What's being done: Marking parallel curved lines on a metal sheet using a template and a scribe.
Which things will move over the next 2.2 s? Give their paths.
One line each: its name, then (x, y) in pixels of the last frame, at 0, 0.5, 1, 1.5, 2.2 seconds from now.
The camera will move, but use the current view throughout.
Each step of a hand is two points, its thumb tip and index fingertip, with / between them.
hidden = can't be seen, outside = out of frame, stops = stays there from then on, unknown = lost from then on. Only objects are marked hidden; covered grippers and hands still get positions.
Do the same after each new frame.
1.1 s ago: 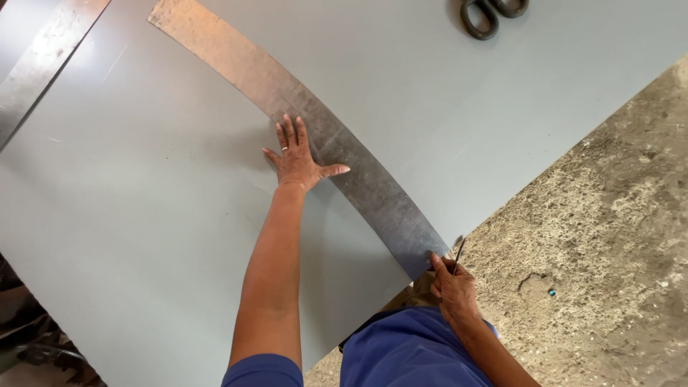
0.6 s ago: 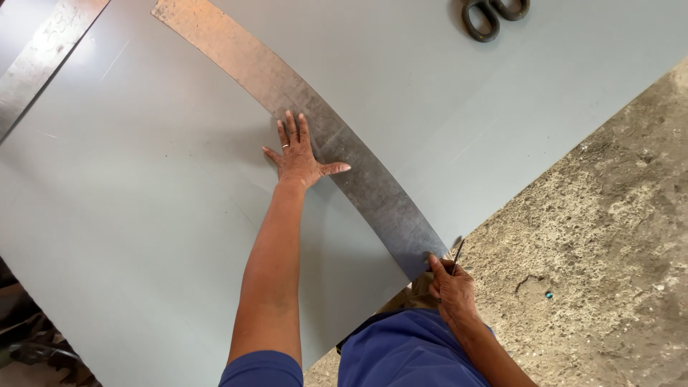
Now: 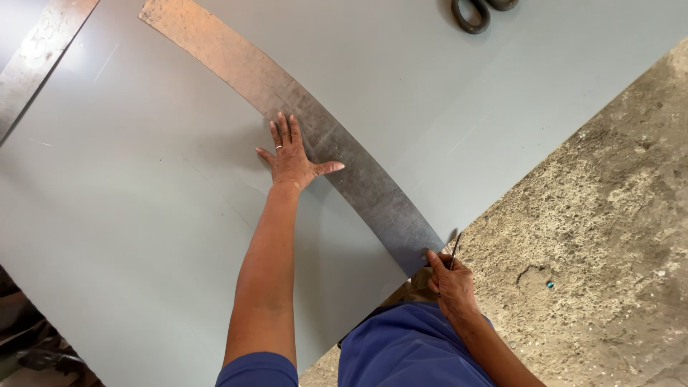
curved metal template strip: (311, 119) (307, 108) (315, 118) (315, 114) (323, 108)
thin metal scribe: (455, 249) (451, 249) (461, 246) (486, 246) (481, 225)
left hand: (345, 174)/(289, 117) (376, 209)/(332, 146) (422, 255)/(419, 233) (432, 254)/(426, 233) (386, 193)/(364, 166)
right hand: (433, 255)/(431, 259) (429, 251)/(428, 257) (437, 248)/(438, 254) (470, 250)/(468, 257) (458, 234)/(459, 240)

